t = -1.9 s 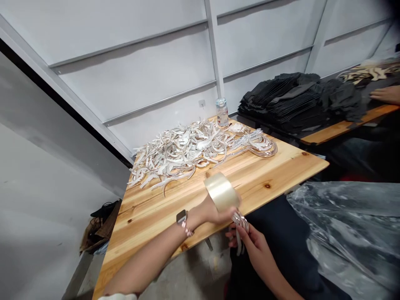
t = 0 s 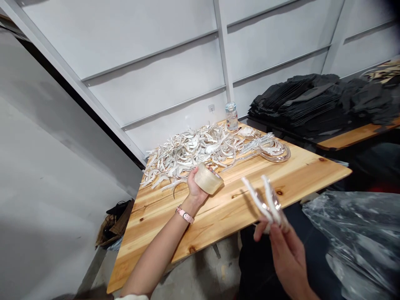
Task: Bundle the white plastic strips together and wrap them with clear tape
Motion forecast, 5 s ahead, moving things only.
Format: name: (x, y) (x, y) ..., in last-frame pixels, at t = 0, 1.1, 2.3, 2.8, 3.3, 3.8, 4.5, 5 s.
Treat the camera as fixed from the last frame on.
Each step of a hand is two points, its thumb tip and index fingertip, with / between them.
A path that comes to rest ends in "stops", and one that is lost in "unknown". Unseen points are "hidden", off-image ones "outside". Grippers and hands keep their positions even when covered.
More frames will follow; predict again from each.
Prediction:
roll of clear tape: (208, 179) (205, 181) (212, 180) (212, 180) (210, 181) (213, 181) stops
small bundle of white plastic strips: (270, 208) (222, 181) (228, 178) (229, 178) (232, 178) (231, 179) (229, 178) (233, 179)
left hand: (198, 167)/(206, 167) (201, 168)/(210, 168) (204, 169)/(214, 169) (205, 168)/(213, 169) (203, 169)/(213, 169) (208, 170)/(216, 170) (211, 170)/(220, 171) (207, 169)/(216, 171)
right hand: (270, 222)/(260, 214) (221, 186)/(226, 195) (225, 184)/(226, 180) (226, 184)/(227, 180) (224, 184)/(223, 180) (224, 184)/(226, 188) (228, 183)/(231, 179) (226, 184)/(228, 191)

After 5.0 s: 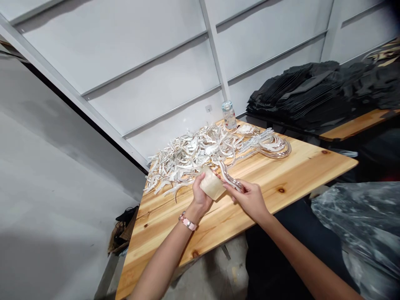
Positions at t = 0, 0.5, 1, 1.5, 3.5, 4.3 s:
roll of clear tape: (212, 185) (213, 186) (215, 185) (214, 186) (209, 188) (225, 196)
small bundle of white plastic strips: (232, 181) (230, 182) (231, 180) (231, 179) (230, 246) (248, 237)
left hand: (205, 172)/(215, 173) (208, 174)/(217, 174) (209, 173)/(218, 173) (208, 173)/(218, 174) (200, 174)/(210, 174) (218, 188)/(223, 188)
right hand: (225, 187)/(228, 193) (224, 187)/(228, 192) (226, 186)/(228, 187) (227, 185)/(229, 186) (239, 253)/(229, 258) (248, 246)/(241, 252)

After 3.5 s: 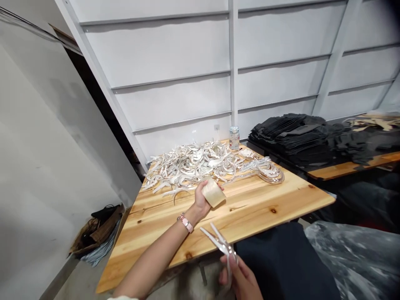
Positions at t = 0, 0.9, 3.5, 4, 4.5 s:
roll of clear tape: (214, 193) (229, 202) (219, 193) (206, 187) (209, 189)
small bundle of white plastic strips: (226, 249) (243, 243) (233, 245) hidden hidden
left hand: (208, 179)/(216, 182) (224, 193)/(227, 195) (220, 190)/(227, 194) (202, 175)/(208, 177) (209, 180)/(216, 184)
right hand: (234, 255)/(222, 262) (243, 249)/(234, 257) (228, 251)/(222, 255) unknown

